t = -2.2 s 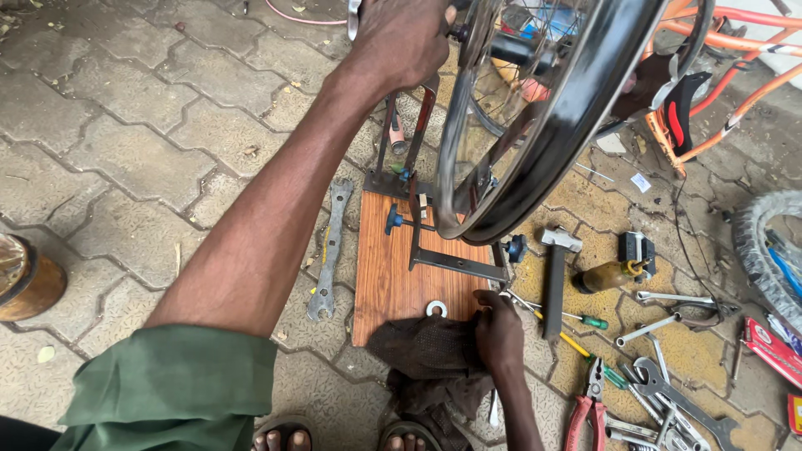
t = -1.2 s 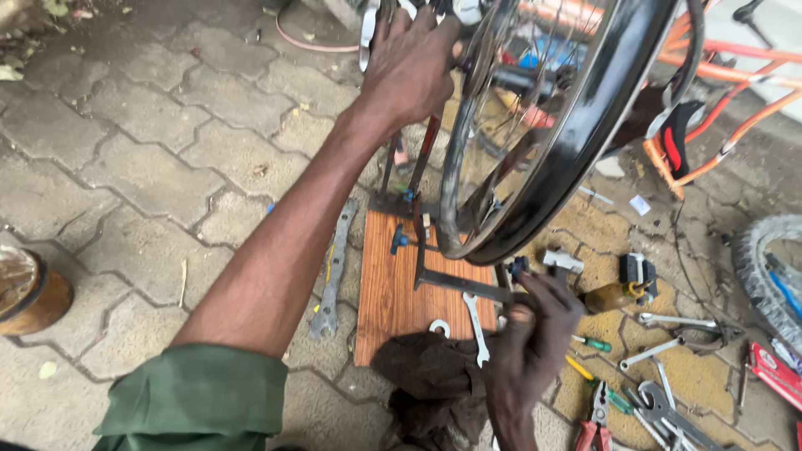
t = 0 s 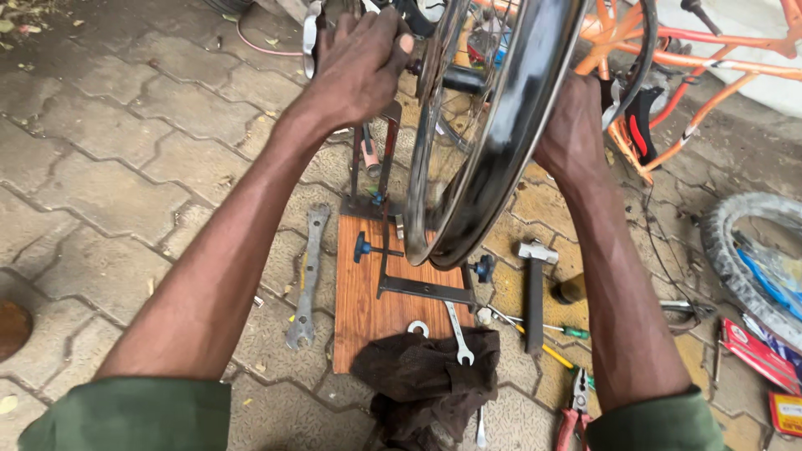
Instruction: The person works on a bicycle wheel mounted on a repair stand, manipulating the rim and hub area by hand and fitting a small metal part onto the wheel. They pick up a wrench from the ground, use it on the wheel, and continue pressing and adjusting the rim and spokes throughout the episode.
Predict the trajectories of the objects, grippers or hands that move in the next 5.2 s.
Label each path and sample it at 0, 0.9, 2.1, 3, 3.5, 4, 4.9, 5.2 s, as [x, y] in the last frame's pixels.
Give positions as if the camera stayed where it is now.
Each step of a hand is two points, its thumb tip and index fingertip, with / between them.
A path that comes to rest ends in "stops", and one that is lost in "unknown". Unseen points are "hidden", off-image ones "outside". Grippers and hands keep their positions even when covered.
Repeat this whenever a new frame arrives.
black spoked bicycle wheel: [491, 113] [487, 103] [493, 113] [508, 103] [518, 90] [507, 101] [509, 106] [514, 102]
left hand: [416, 42]/[415, 33] [436, 4]/outside [425, 142]/[438, 96] [377, 222]/[384, 226] [383, 241]/[387, 234] [489, 173]/[473, 101] [538, 157]/[479, 161] [518, 154]/[472, 171]
right hand: [521, 86]/[524, 93] [506, 90]/[518, 67] [518, 97]/[519, 82] [513, 96]/[527, 76] [511, 95]/[526, 75] [532, 83]/[534, 70] [542, 69]/[539, 59] [528, 70]/[527, 64]

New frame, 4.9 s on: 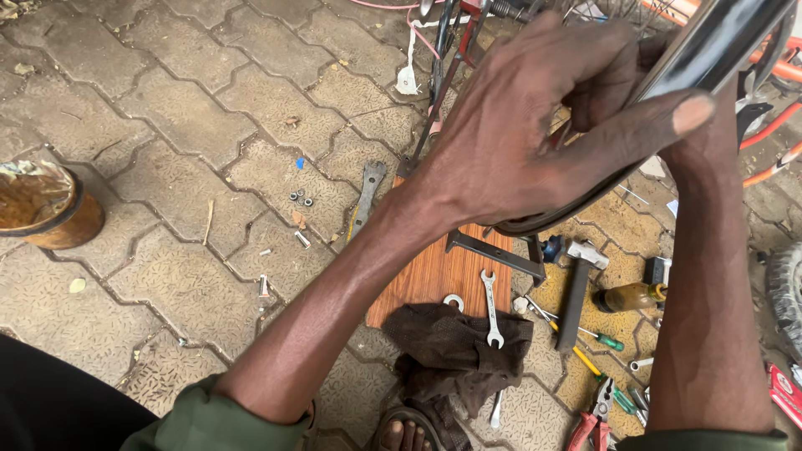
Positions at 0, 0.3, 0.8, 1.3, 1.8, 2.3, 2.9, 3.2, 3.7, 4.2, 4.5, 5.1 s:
black spoked bicycle wheel: [633, 81] [635, 80] [635, 77] [614, 105] [600, 109] [602, 87] [606, 65] [606, 66] [577, 53] [618, 33] [627, 35] [630, 35]
ring-shaped silver spoke key: [454, 303] [454, 303] [454, 303] [454, 303] [445, 311] [621, 258] [607, 230] [605, 213] [639, 151] hidden hidden hidden
left hand: [670, 134]/[589, 134] [635, 133]/[573, 145] [669, 100]/[622, 86] [628, 103]/[611, 101] [617, 107]/[580, 111] [588, 111]/[551, 132] [592, 112]/[553, 132] [604, 69]/[552, 104] [491, 186]/[488, 186] [532, 157]/[544, 89] [543, 162]/[554, 85] [553, 164]/[564, 91]
right hand: [654, 57]/[652, 46] [638, 56]/[637, 49] [637, 55]/[644, 44] [539, 264]/[532, 262] [443, 310]/[457, 300] [567, 278]/[603, 242] [541, 251]/[579, 216] [542, 236]/[582, 207] [550, 184]/[595, 137] [613, 77]/[650, 31] [624, 35]/outside outside

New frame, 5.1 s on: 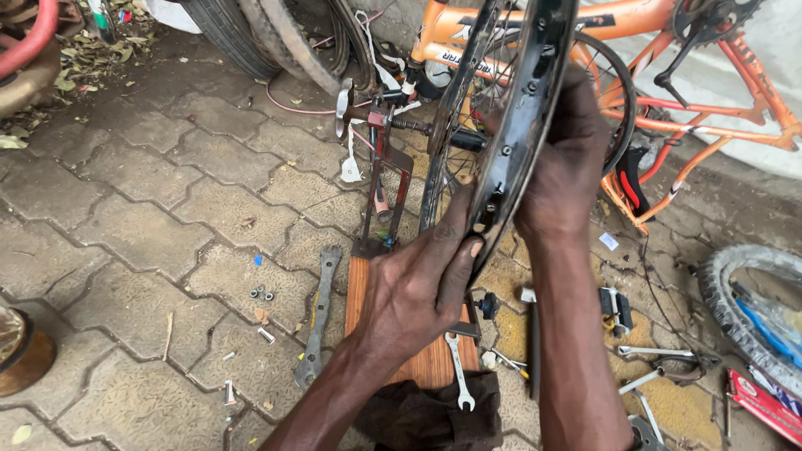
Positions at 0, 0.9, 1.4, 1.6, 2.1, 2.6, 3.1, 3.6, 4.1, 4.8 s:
left hand: [470, 240]/[461, 184] [478, 240]/[470, 182] [497, 208]/[485, 139] [513, 176]/[499, 100] [507, 159]/[491, 91] [509, 163]/[489, 85] [506, 151]/[492, 84] [475, 214]/[470, 149] [477, 207]/[473, 146] [484, 195]/[478, 129]
right hand: [492, 102]/[527, 89] [520, 109]/[551, 121] [532, 103]/[543, 78] [535, 131]/[559, 113] [530, 108]/[526, 84] [518, 97]/[545, 121] [511, 128]/[539, 135] [509, 153]/[502, 126] [504, 117]/[548, 128] [526, 124]/[540, 142]

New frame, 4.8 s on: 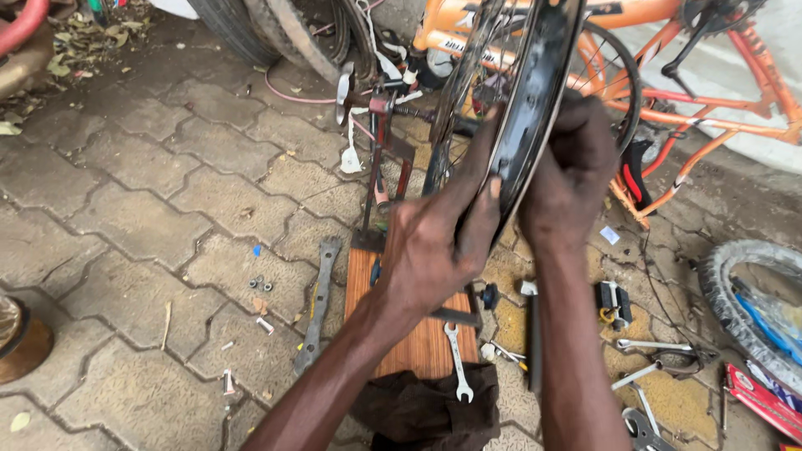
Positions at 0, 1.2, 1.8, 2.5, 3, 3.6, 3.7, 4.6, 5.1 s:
left hand: [486, 184]/[481, 117] [468, 220]/[463, 163] [481, 214]/[475, 153] [483, 204]/[479, 156] [482, 210]/[478, 160] [477, 204]/[469, 143] [479, 199]/[471, 135] [482, 210]/[479, 146] [477, 213]/[477, 157]
right hand: [529, 112]/[543, 130] [528, 152]/[570, 128] [545, 110]/[538, 87] [540, 113]/[527, 108] [494, 104]/[544, 116] [508, 120]/[533, 132] [503, 121]/[529, 133] [514, 124]/[522, 117] [504, 134]/[529, 107]

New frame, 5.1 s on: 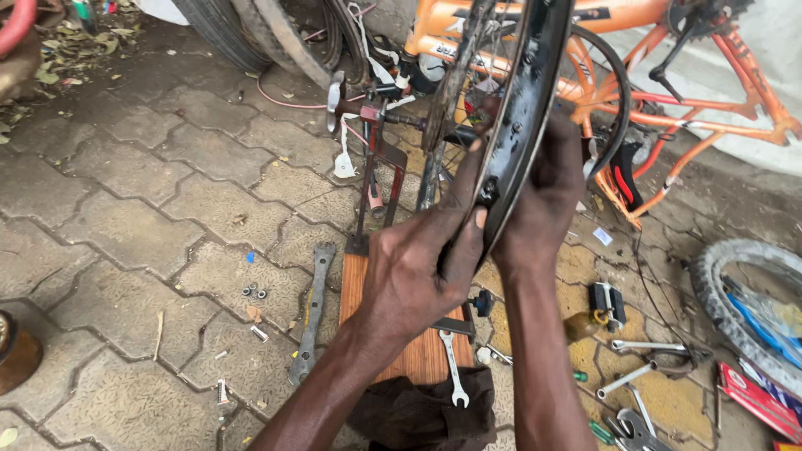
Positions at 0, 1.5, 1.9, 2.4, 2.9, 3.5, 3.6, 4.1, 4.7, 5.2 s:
black spoked bicycle wheel: [495, 133] [494, 133] [498, 130] [498, 133] [496, 134] [494, 154] [493, 158] [483, 167] [489, 165] [492, 163]
left hand: [469, 217]/[468, 161] [473, 219]/[465, 135] [478, 191]/[477, 120] [484, 187]/[478, 111] [479, 194]/[477, 118] [465, 234]/[463, 203] [453, 248]/[448, 235] [410, 219]/[418, 232] [501, 223]/[450, 227] [502, 221]/[453, 229]
right hand: [494, 138]/[518, 111] [500, 146]/[496, 124] [493, 120]/[511, 104] [515, 120]/[527, 111] [525, 139]/[543, 135] [584, 101]/[589, 99] [582, 102]/[588, 95] [572, 99]/[572, 96] [569, 97]/[568, 107] [572, 98]/[571, 110]

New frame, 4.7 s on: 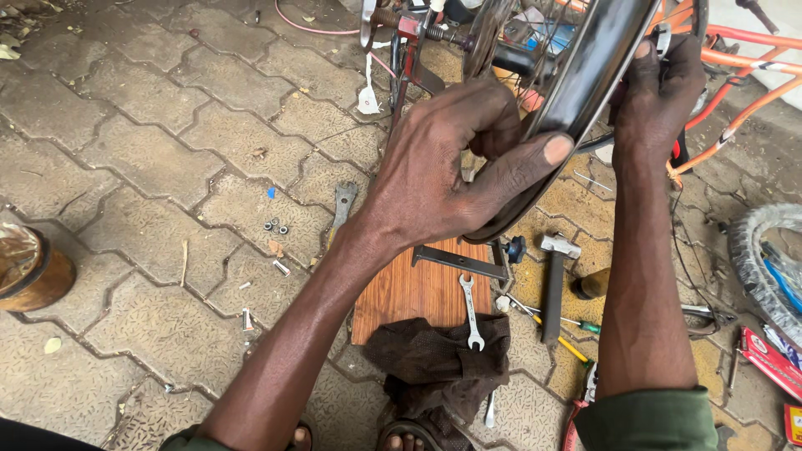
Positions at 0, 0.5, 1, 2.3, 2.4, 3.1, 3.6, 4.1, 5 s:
black spoked bicycle wheel: [551, 88] [554, 86] [554, 85] [527, 67] [520, 68] [540, 46] [565, 33] [562, 49] [518, 37]
ring-shaped silver spoke key: [662, 40] [663, 42] [662, 44] [513, 200] [492, 202] hidden hidden hidden [563, 18]
left hand: [558, 157]/[494, 163] [559, 155]/[496, 164] [525, 184]/[492, 196] [482, 175]/[476, 183] [479, 176]/[466, 187] [498, 60]/[498, 55] [520, 131]/[521, 44] [523, 133]/[520, 53] [517, 39]/outside
right hand: [643, 17]/[639, 31] [646, 19]/[641, 35] [644, 23]/[642, 40] [521, 195]/[536, 172] [486, 220]/[501, 198] [506, 156]/[547, 106] outside [551, 7]/outside [558, 42]/[573, 27]

